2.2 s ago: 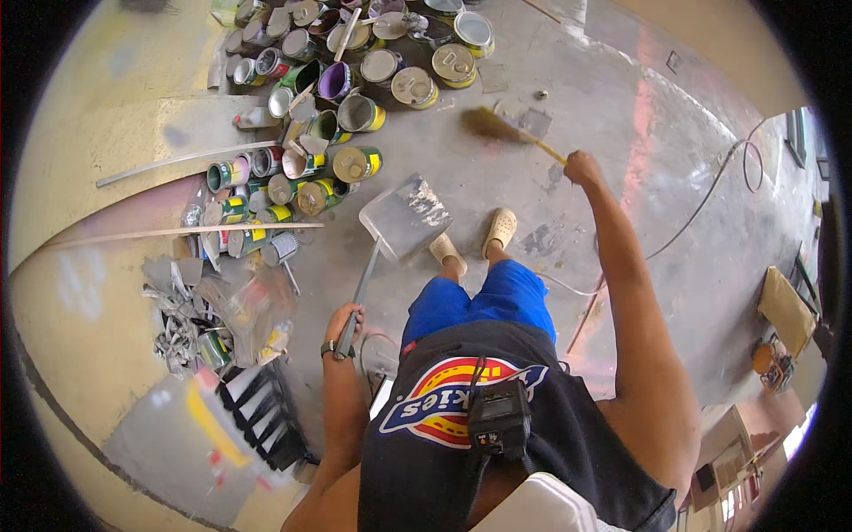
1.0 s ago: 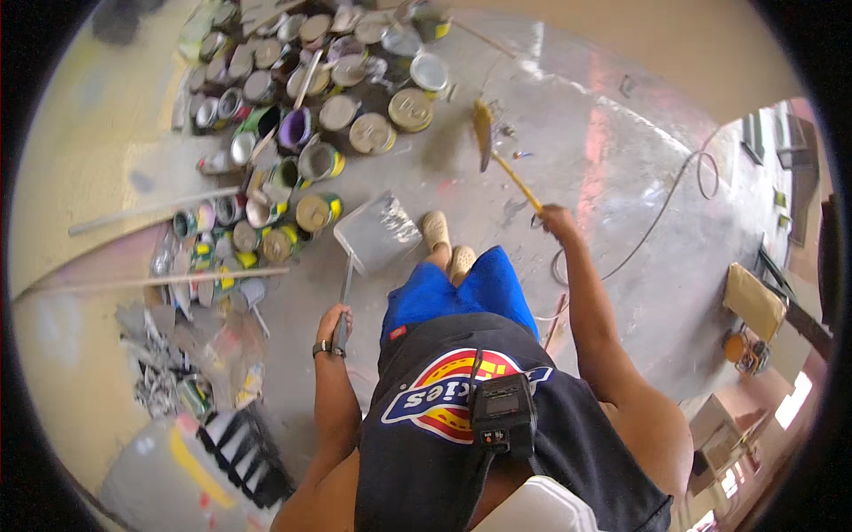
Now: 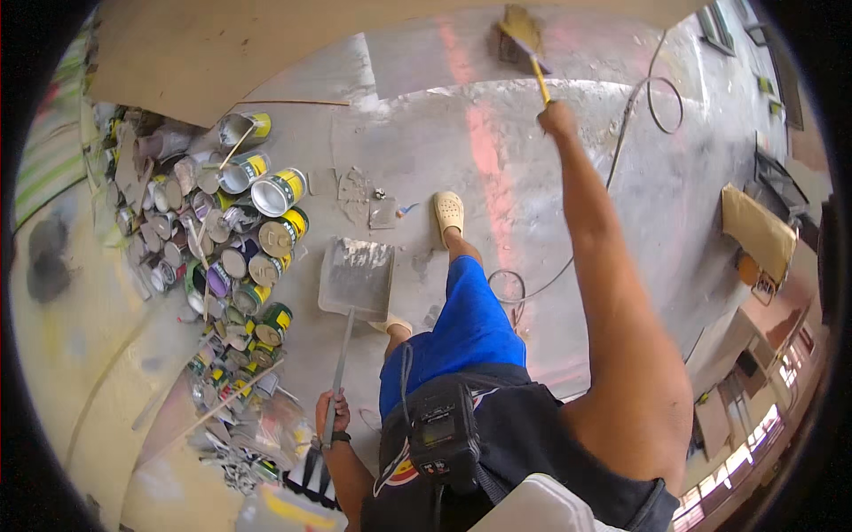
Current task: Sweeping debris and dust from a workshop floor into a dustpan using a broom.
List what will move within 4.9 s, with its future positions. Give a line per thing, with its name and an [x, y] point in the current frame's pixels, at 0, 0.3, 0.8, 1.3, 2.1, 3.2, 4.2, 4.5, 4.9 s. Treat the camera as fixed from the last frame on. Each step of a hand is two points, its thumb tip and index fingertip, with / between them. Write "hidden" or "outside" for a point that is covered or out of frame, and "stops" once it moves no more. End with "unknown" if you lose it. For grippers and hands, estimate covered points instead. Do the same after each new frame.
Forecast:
straw broom with yellow handle: [535, 64] [456, 133] [378, 119] [396, 188] [367, 225] [442, 245] [394, 191] [416, 264] [429, 292]
gray long-handled dustpan: [355, 283] [370, 276] [360, 268] [343, 288] [354, 350] [368, 346] [417, 329] stops
left hand: [330, 391]/[340, 390] [346, 389]/[353, 392] [337, 385]/[344, 390] [343, 397]/[348, 402] [376, 406]/[381, 409] [399, 411]/[404, 412] [436, 348]/[441, 353] [422, 333]/[428, 336] [440, 349]/[444, 353]
right hand: [546, 115]/[548, 114] [512, 217]/[506, 204] [452, 182]/[444, 172] [493, 234]/[481, 224] [456, 219]/[441, 214] [561, 244]/[544, 231] [454, 197]/[451, 188] [481, 271]/[473, 263] [507, 288]/[492, 278]

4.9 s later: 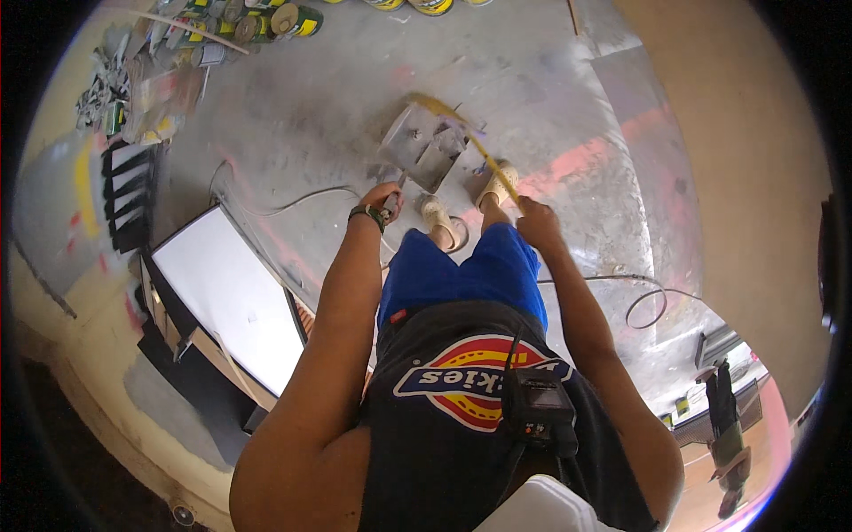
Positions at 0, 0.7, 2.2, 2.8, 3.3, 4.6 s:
straw broom with yellow handle: [477, 144] [528, 109] [496, 97] [429, 128] [464, 115] [362, 151]
gray long-handled dustpan: [422, 150] [421, 149] [417, 109] [369, 124] [330, 144] [316, 157]
left hand: [400, 188]/[398, 194] [395, 187]/[393, 195] [395, 130]/[394, 135] [341, 178]/[338, 185] [311, 184]/[308, 194] [320, 192]/[320, 200]
right hand: [525, 218]/[521, 200] [573, 198]/[574, 176] [504, 160]/[507, 155] [495, 235]/[497, 208] [485, 175]/[492, 164] [417, 205]/[419, 203]

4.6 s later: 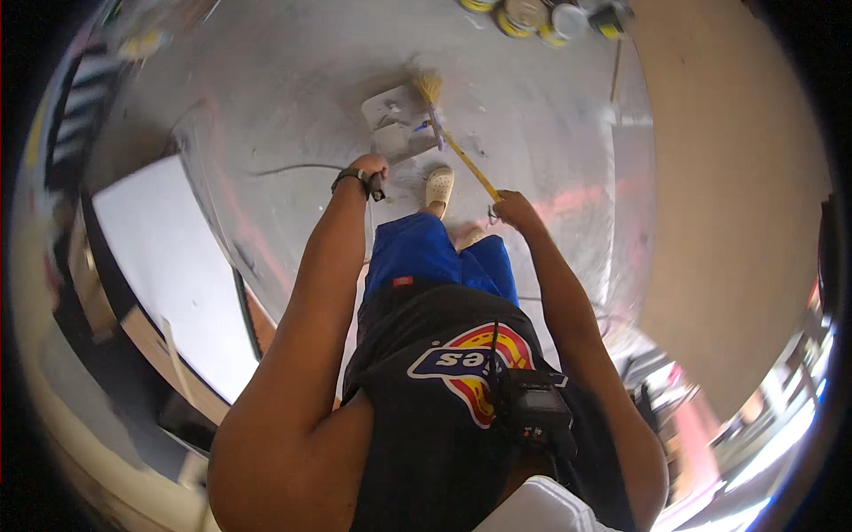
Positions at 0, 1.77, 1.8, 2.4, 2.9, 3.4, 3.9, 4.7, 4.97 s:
straw broom with yellow handle: [449, 140] [373, 24] [362, 22] [372, 125] [458, 168] [425, 187] [468, 112] [565, 191] [492, 110]
gray long-handled dustpan: [398, 126] [516, 214] [513, 214] [486, 202] [495, 214] [500, 218] [517, 224] [556, 226] [562, 231]
left hand: [386, 167]/[385, 175] [580, 237]/[584, 239] [580, 235]/[585, 237] [533, 205]/[537, 209] [533, 213]/[535, 216] [536, 209]/[538, 213] [575, 224]/[579, 226] [591, 222]/[594, 223] [610, 232]/[613, 232]
right hand: [497, 211]/[495, 209] outside outside [426, 106]/[424, 103] [486, 98]/[474, 103] [444, 135]/[437, 137] [529, 29]/[508, 33] [608, 118]/[593, 121] [553, 49]/[534, 49]

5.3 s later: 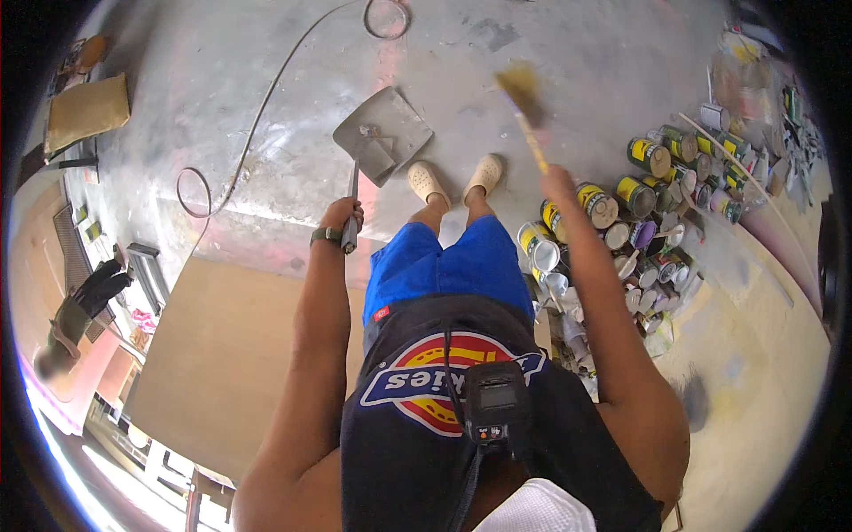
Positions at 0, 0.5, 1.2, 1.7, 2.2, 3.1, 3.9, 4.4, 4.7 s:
straw broom with yellow handle: [526, 126] [425, 148] [407, 159] [484, 52] [367, 165] outside hidden outside outside
gray long-handled dustpan: [379, 138] [362, 146] [343, 164] [327, 165] [310, 168] [325, 136] [301, 50] outside outside
left hand: [356, 200]/[356, 204] [347, 203]/[346, 207] [349, 209]/[348, 213] [332, 224]/[330, 228] [319, 196]/[324, 200] [344, 230]/[343, 237] [301, 141]/[298, 146] [290, 68]/[287, 70] [292, 20]/[288, 22]
right hand: [545, 176]/[548, 173] [515, 237]/[509, 212] [484, 202]/[480, 194] [535, 108]/[533, 98] [455, 183]/[442, 172] [546, 43]/[552, 45] outside outside outside

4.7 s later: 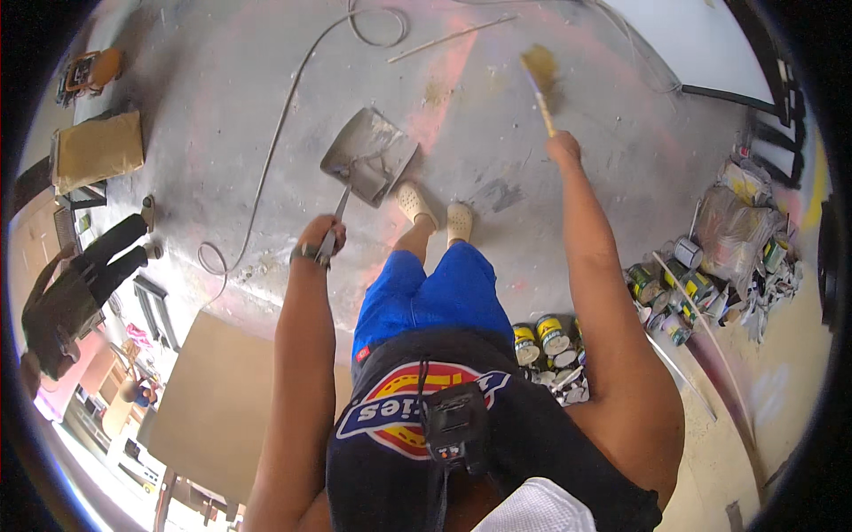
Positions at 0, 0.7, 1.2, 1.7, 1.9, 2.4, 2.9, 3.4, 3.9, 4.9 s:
straw broom with yellow handle: [542, 101] [402, 176] [427, 111] [356, 274] [347, 299] [328, 206] [241, 277] [238, 305] [237, 365] [245, 334]
gray long-handled dustpan: [367, 160] [356, 162] [347, 217] [342, 282] [333, 304] [308, 360] [302, 385] [289, 364] [287, 367] [296, 367]
left hand: [339, 217]/[336, 222] [346, 203]/[346, 206] [351, 289]/[352, 294] [368, 311]/[373, 315] [363, 330]/[366, 336] [361, 387]/[363, 393] [343, 405]/[343, 408] [333, 395]/[335, 398] [339, 402]/[341, 405] [344, 408]/[347, 409]
right hand: [554, 144]/[557, 142] [488, 244]/[479, 225] [475, 150]/[473, 140] [425, 286]/[418, 276] [423, 311]/[409, 295] [361, 214]/[368, 200] [258, 294]/[261, 283] [259, 308]/[259, 299] [241, 347]/[244, 337] [274, 329]/[280, 321]

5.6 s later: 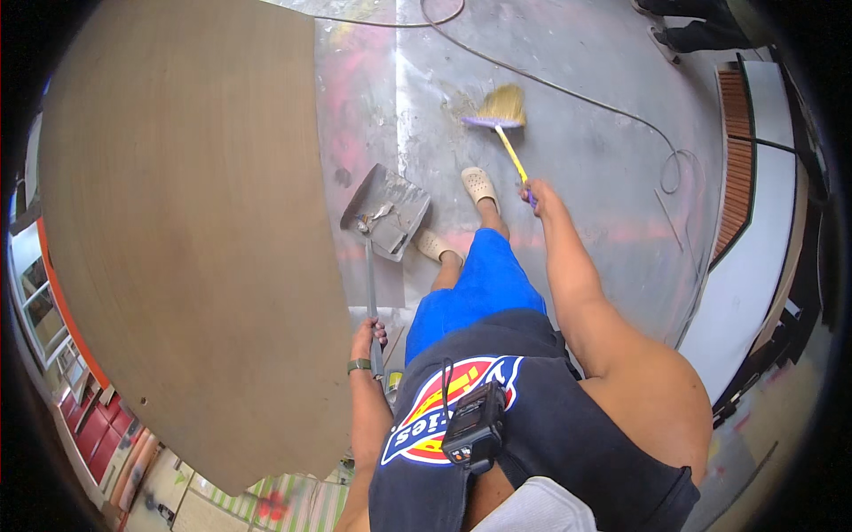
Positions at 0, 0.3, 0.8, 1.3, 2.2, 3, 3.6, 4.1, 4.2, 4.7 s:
straw broom with yellow handle: [503, 137] [463, 150] [426, 126] [462, 119] [519, 171] [529, 180] [555, 126] [544, 171] [560, 159] [596, 134]
gray long-handled dustpan: [383, 215] [377, 227] [383, 235] [385, 235] [440, 187] [458, 180] [463, 183] [476, 156] [485, 159] [483, 159]
left hand: [376, 318]/[375, 322] [377, 329]/[377, 331] [389, 333]/[389, 337] [380, 329]/[380, 333] [401, 268]/[400, 275] [430, 226]/[430, 230] [445, 225]/[446, 229] [478, 171]/[479, 172] [482, 171]/[483, 172] [473, 178]/[475, 181]
right hand: [527, 181]/[523, 185] [507, 226]/[512, 232] [466, 159]/[468, 166] [505, 184]/[506, 187] [566, 248]/[563, 249] [584, 236]/[576, 227] [591, 184]/[588, 176] [611, 239]/[603, 225] [625, 236]/[616, 218] [648, 217]/[646, 200]

